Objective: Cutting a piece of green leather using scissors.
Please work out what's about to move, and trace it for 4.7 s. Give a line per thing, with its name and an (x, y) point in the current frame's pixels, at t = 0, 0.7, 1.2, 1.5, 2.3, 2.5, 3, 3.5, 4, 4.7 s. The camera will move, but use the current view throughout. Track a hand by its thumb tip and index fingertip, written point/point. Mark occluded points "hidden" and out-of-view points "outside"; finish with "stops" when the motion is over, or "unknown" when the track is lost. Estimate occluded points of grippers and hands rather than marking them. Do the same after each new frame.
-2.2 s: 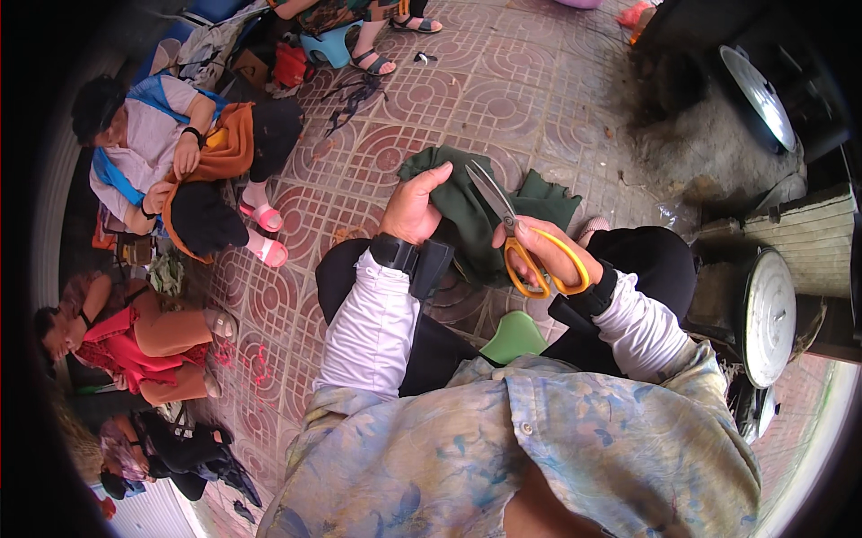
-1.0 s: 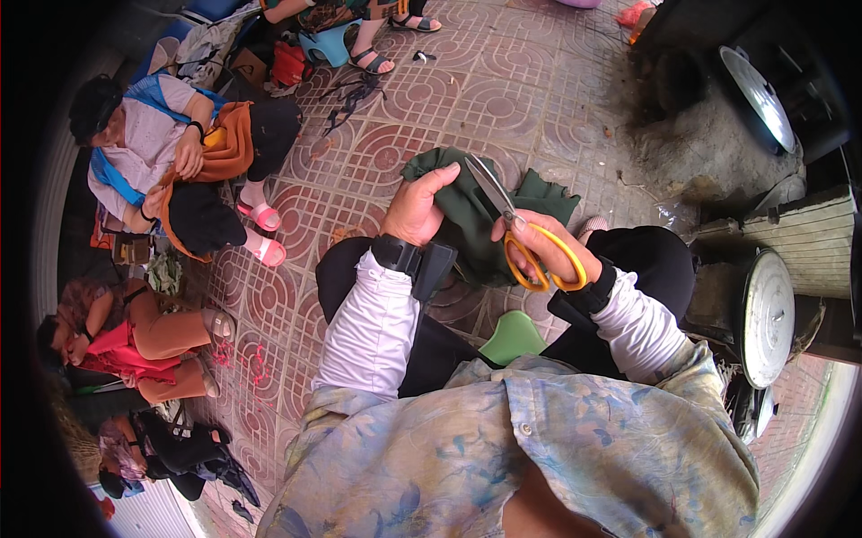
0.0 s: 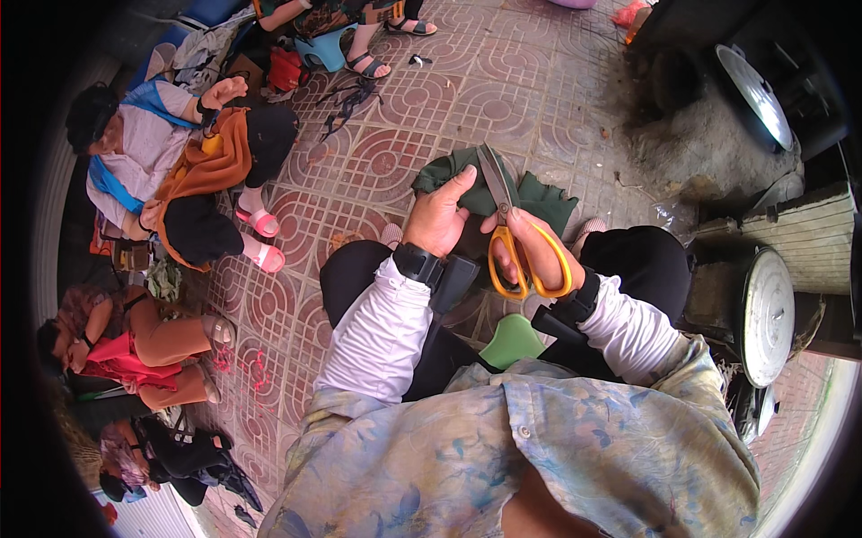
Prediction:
yellow-handled scissors: (516, 231) (530, 221) (518, 239) (517, 238) (530, 222) (527, 230) (521, 238) (519, 236) (531, 234) (532, 248)
dark green fabric piece: (485, 202) (480, 206) (472, 218) (472, 219) (475, 215) (473, 213) (471, 215) (472, 218) (470, 216) (469, 224)
left hand: (465, 170)/(467, 158) (448, 165)/(456, 158) (441, 163)/(444, 154) (444, 165)/(446, 155) (444, 166)/(449, 156) (436, 161)/(447, 153) (437, 163)/(450, 155) (445, 165)/(455, 159) (430, 156)/(444, 155) (436, 167)/(444, 165)
right hand: (513, 209)/(484, 231) (527, 196)/(502, 223) (511, 221)/(492, 246) (511, 221)/(492, 245) (523, 201)/(502, 227) (520, 210)/(500, 236) (513, 222)/(496, 246) (513, 217)/(495, 241) (520, 224)/(507, 244) (520, 237)/(508, 259)

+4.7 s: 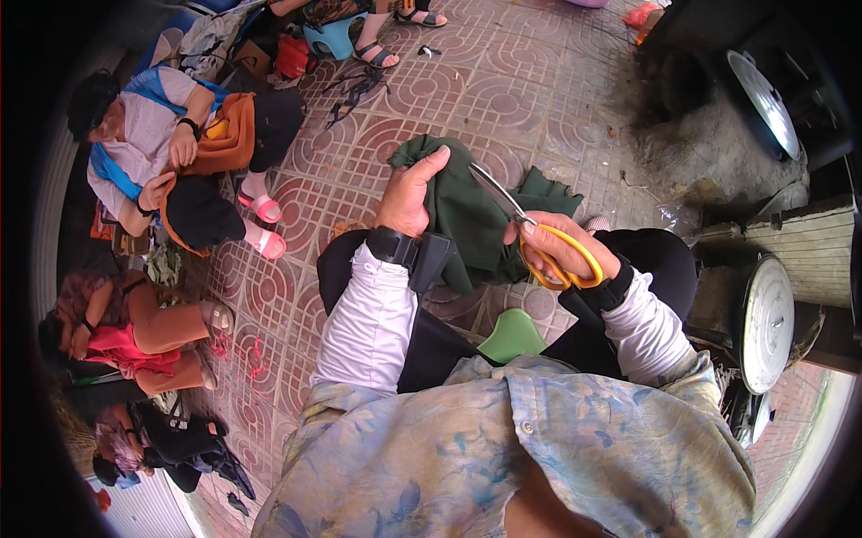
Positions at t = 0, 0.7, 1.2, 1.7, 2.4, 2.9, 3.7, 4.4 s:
yellow-handled scissors: (537, 235) (532, 223) stops

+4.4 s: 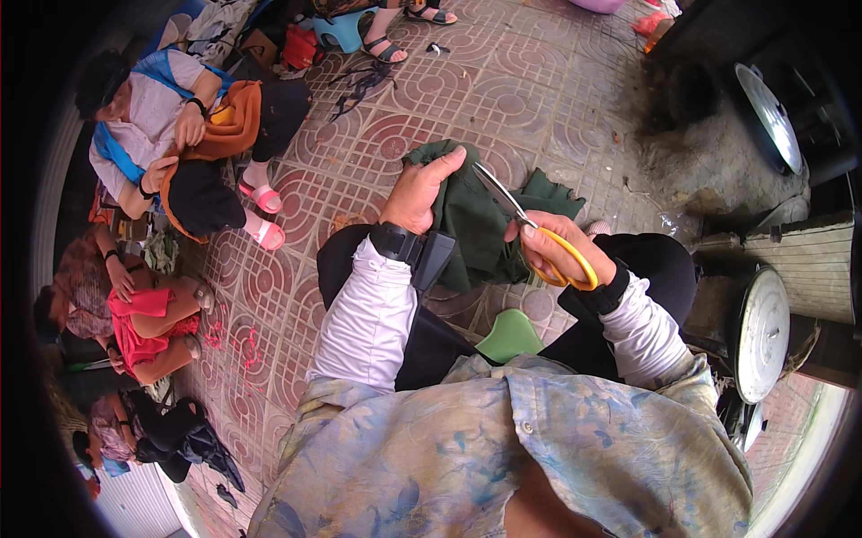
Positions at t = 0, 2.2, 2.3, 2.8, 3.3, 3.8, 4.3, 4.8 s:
yellow-handled scissors: (536, 230) (555, 330) (555, 330) (560, 285) (526, 275) (543, 258) (529, 259) (558, 287)
dark green fabric piece: (480, 214) (482, 299) (482, 297) (495, 278) (486, 276) (496, 279) (499, 279) (505, 271)
left hand: (459, 152)/(466, 154) (427, 208)/(475, 218) (428, 209)/(476, 219) (454, 224)/(493, 226) (453, 249)/(497, 260) (475, 277)/(503, 279) (480, 269)/(506, 276) (481, 266)/(494, 263)
right hand: (524, 227)/(511, 244) (556, 326)/(526, 332) (555, 328)/(525, 333) (544, 287)/(526, 261) (506, 288)/(495, 267) (524, 263)/(521, 248) (512, 267)/(511, 254) (545, 283)/(529, 275)

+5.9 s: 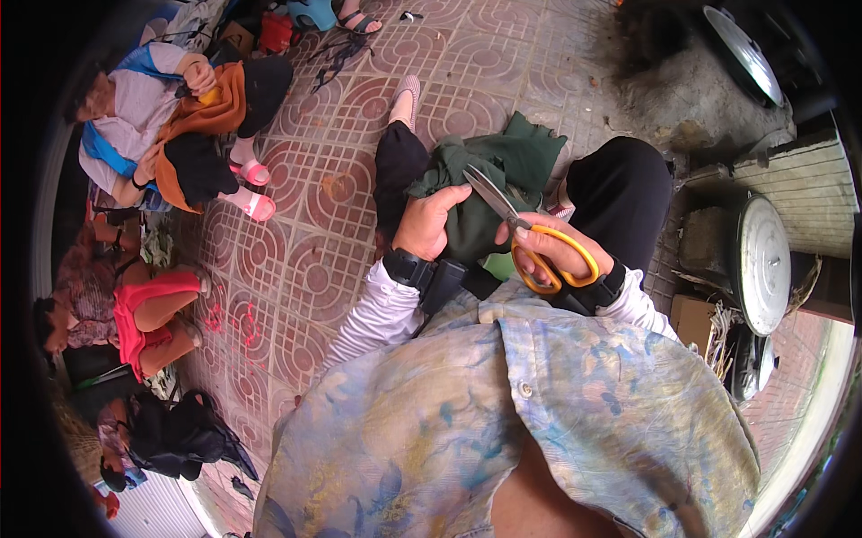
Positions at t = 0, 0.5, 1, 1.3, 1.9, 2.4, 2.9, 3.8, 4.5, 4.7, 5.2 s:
dark green fabric piece: (490, 182) (481, 191) (480, 189) (480, 189) (480, 187) (479, 185) (479, 183) (474, 178) stops
left hand: (459, 186)/(470, 180) (458, 188)/(467, 177) (455, 188)/(462, 173) (456, 189)/(464, 175) (454, 176)/(467, 166) (452, 167)/(456, 149) (449, 166)/(465, 162) (440, 160)/(449, 141) stops
right hand: (522, 229)/(505, 245) (520, 232)/(501, 245) (518, 235)/(501, 247) (518, 235)/(501, 246) (508, 226)/(495, 232) (512, 222)/(504, 238) (506, 224)/(496, 237) (527, 219)/(501, 240) (534, 209)/(504, 229) (528, 218)/(501, 243) (529, 217)/(502, 245)

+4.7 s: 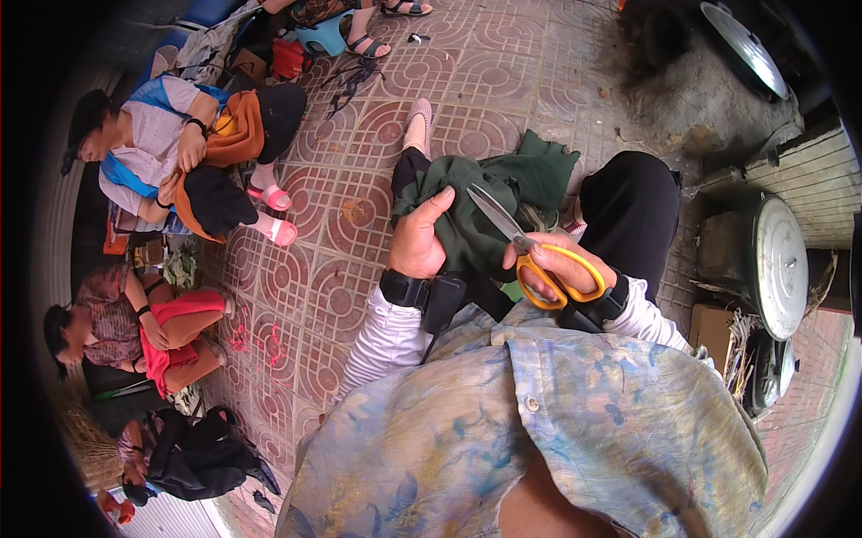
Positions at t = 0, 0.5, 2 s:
left hand: (446, 191)/(455, 172) (447, 192)/(454, 173) (432, 180)/(458, 171)

